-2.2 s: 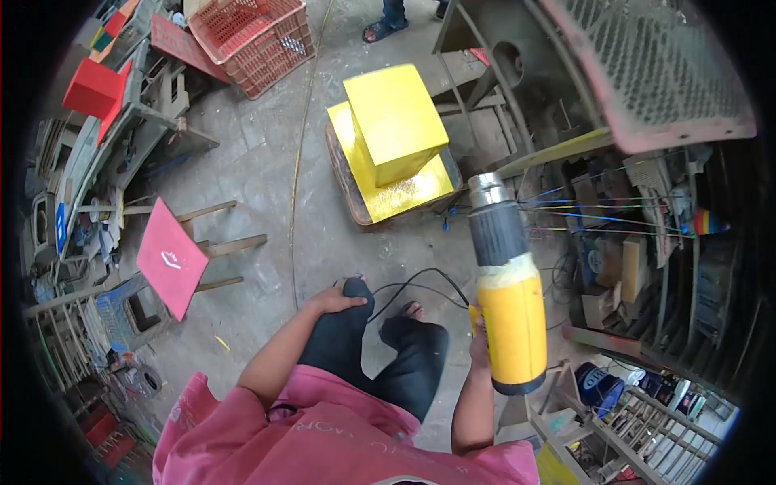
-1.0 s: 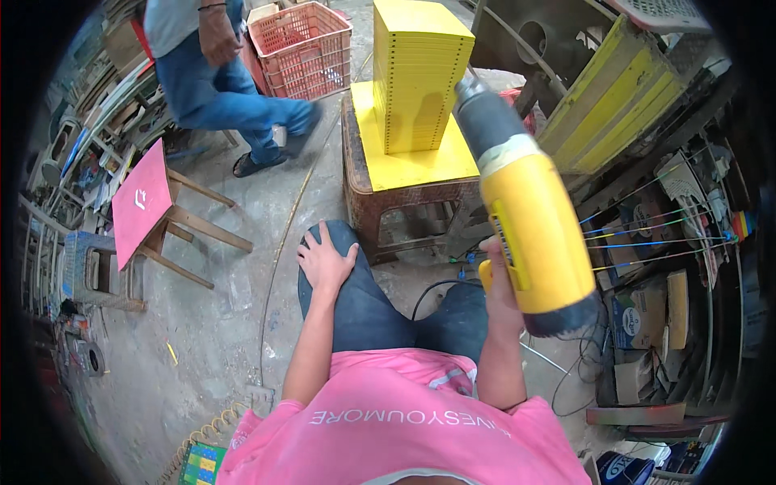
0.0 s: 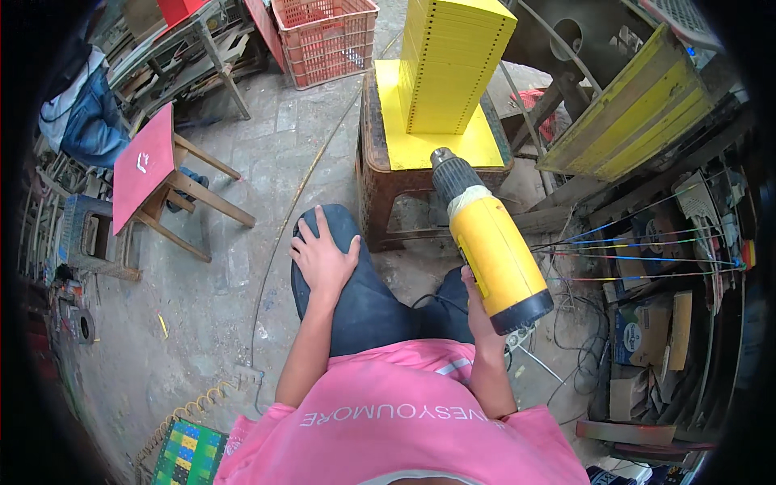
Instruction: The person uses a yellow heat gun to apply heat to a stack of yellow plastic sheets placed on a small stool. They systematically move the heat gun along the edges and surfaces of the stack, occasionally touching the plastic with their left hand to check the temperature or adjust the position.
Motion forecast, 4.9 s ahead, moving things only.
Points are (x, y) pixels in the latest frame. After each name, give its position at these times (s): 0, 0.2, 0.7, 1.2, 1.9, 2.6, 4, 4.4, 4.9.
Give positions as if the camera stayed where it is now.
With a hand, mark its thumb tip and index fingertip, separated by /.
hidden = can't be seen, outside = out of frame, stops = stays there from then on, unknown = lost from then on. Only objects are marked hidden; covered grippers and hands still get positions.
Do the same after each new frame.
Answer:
yellow heat gun: (487, 242) (480, 241) (538, 241) (567, 240) (558, 234) (566, 216) (550, 255) (545, 255) (519, 246)
left hand: (352, 240)/(315, 208) (354, 241)/(317, 208) (330, 223)/(292, 202) (371, 88)/(357, 67) unknown
right hand: (458, 278)/(474, 261) (459, 271)/(472, 257) (502, 263)/(517, 258) (529, 267)/(547, 257) (522, 264)/(545, 252) (529, 245)/(554, 233) (505, 281)/(525, 267) (500, 283)/(522, 269) (488, 276)/(516, 255)

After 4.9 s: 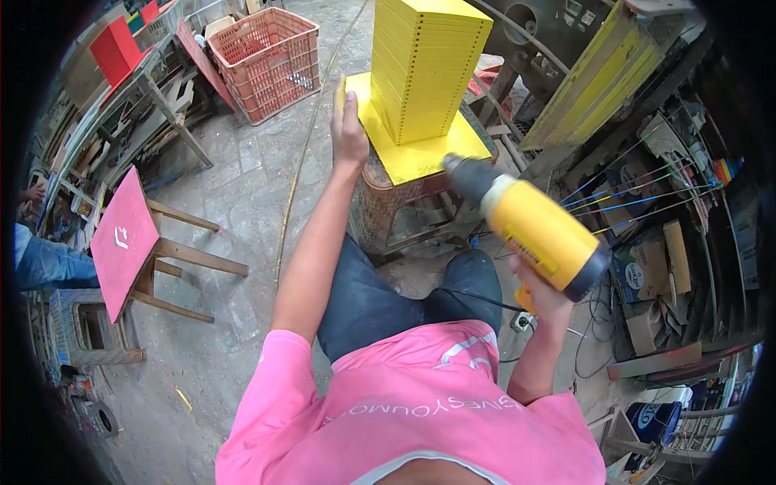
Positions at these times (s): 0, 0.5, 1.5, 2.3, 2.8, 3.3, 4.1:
yellow heat gun: (531, 227) (527, 225) (554, 203) (574, 202) (513, 213) (554, 208) (568, 203)
left hand: (346, 96)/(351, 81) (344, 91)/(343, 77) (346, 90)/(345, 75) (341, 84)/(342, 71) (332, 82)/(335, 69) (336, 79)/(338, 68) (327, 63)/(333, 51)
right hand: (511, 261)/(530, 235) (514, 259)/(539, 230) (533, 233)/(555, 210) (549, 229)/(568, 210) (499, 249)/(517, 222) (526, 232)/(544, 218) (534, 224)/(553, 208)

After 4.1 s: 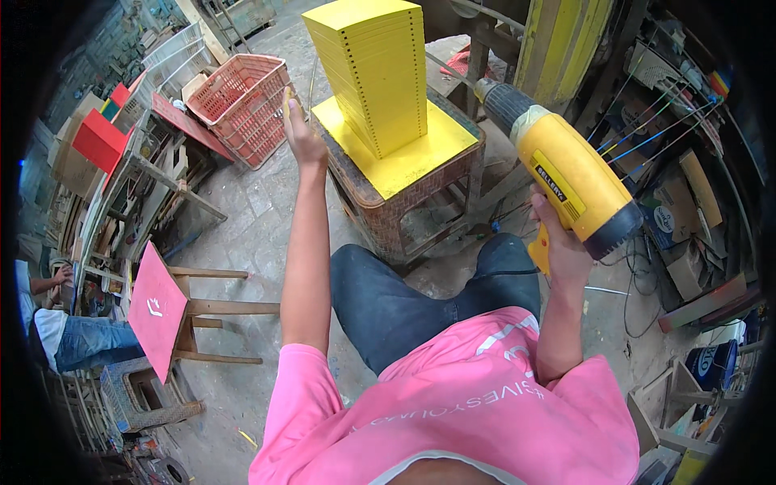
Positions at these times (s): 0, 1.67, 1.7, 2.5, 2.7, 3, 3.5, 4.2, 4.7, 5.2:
yellow heat gun: (561, 170) (574, 154) (574, 156) (529, 199) (546, 185) (565, 153) (550, 135) (575, 157) (548, 209) (556, 200)
left hand: (286, 102)/(292, 87) (261, 49)/(270, 31) (263, 50)/(272, 33) (290, 104)/(302, 82) (281, 93)/(294, 70) (265, 74)/(274, 47) (254, 59)/(262, 30) (247, 80)/(251, 64) (258, 96)/(262, 88) (257, 124)/(264, 113)
right hand: (531, 203)/(548, 180) (547, 199)/(561, 175) (547, 199)/(561, 176) (524, 235)/(534, 209) (531, 227)/(546, 197) (538, 198)/(555, 170) (533, 178)/(550, 147) (558, 199)/(568, 173) (545, 248)/(558, 214) (539, 239)/(550, 216)

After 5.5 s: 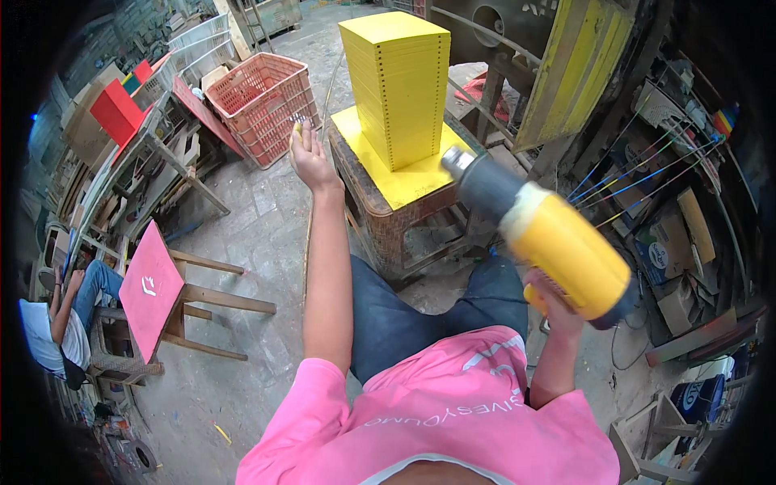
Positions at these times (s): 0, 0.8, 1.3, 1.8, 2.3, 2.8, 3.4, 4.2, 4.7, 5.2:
yellow heat gun: (548, 236) (510, 241) (590, 213) (516, 228) (589, 185) (515, 231) (599, 209) (557, 235) (639, 218) (542, 231)
left hand: (291, 133)/(298, 122) (304, 129)/(308, 115) (301, 122)/(307, 109) (293, 168)/(295, 155) (325, 240)/(319, 230) (320, 242)/(315, 232) (306, 204)/(283, 186) (338, 113)/(321, 82) (329, 88)/(310, 60) (338, 92)/(321, 65)
right hand: (529, 275)/(541, 257) (511, 277)/(526, 247) (546, 247)/(565, 224) (513, 266)/(527, 234) (548, 218)/(568, 194) (517, 267)/(528, 237) (562, 245)/(575, 220) (547, 271)/(564, 241) (592, 250)/(610, 222) (543, 267)/(557, 239)

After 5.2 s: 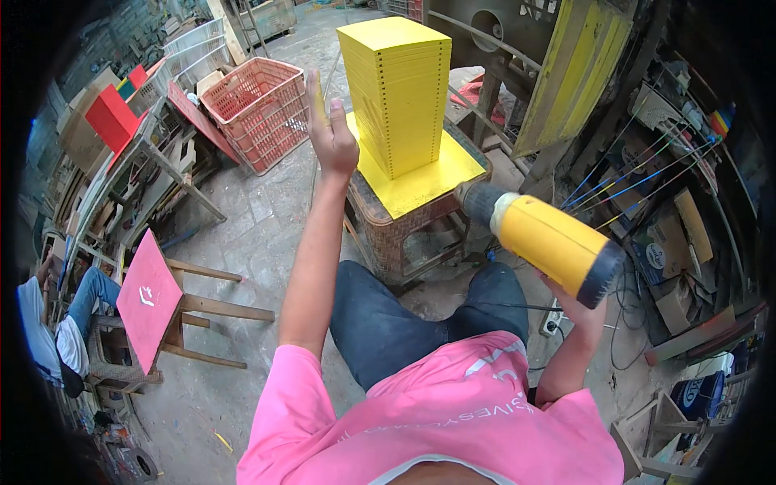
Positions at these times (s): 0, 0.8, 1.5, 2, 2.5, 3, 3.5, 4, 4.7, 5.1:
yellow heat gun: (542, 238) (629, 218) (561, 216) (617, 204) (528, 256) (633, 204) (546, 247) (621, 209) (555, 239) (600, 217)
left hand: (336, 100)/(318, 71) (338, 102)/(314, 74) (350, 113)/(328, 85) (348, 107)/(326, 78) (334, 119)/(315, 93) (352, 130)/(329, 97) (400, 159)/(388, 115) (393, 139)/(341, 110) (397, 135)/(340, 110) unknown
right hand: (543, 273)/(557, 246) (582, 251)/(599, 227) (547, 253)/(562, 231) (582, 244)/(605, 217) (537, 293)/(549, 254) (594, 233)/(617, 209) (549, 281)/(565, 248) (585, 244)/(606, 219) (552, 271)/(569, 249) (575, 251)/(596, 232)

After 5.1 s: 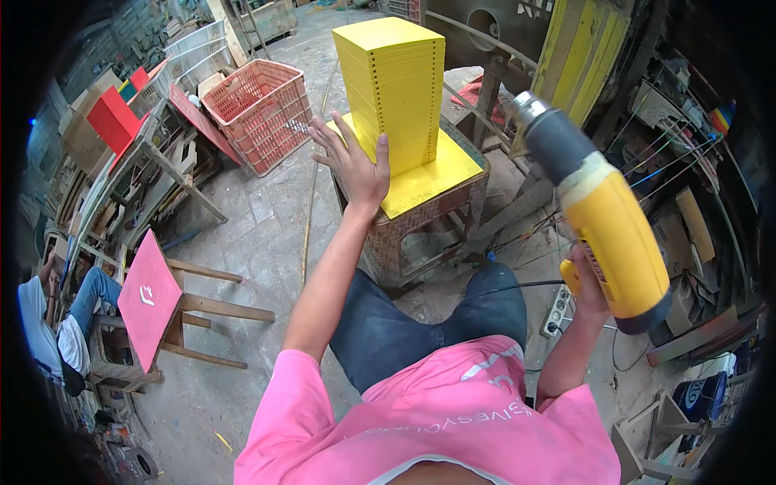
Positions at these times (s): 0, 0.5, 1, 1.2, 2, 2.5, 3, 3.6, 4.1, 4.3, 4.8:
yellow heat gun: (599, 216) (591, 218) (545, 250) (566, 238) (529, 258) (524, 254) (552, 234) (537, 229) (518, 238) (545, 210) (549, 200)
right hand: (573, 250)/(594, 232) (569, 254)/(588, 236) (546, 284)/(563, 252) (557, 270)/(580, 246) (544, 282)/(564, 254) (525, 284)/(543, 255) (528, 276)/(550, 249) (517, 265)/(527, 247) (514, 260)/(530, 242) (516, 254)/(531, 232) (525, 232)/(540, 212)

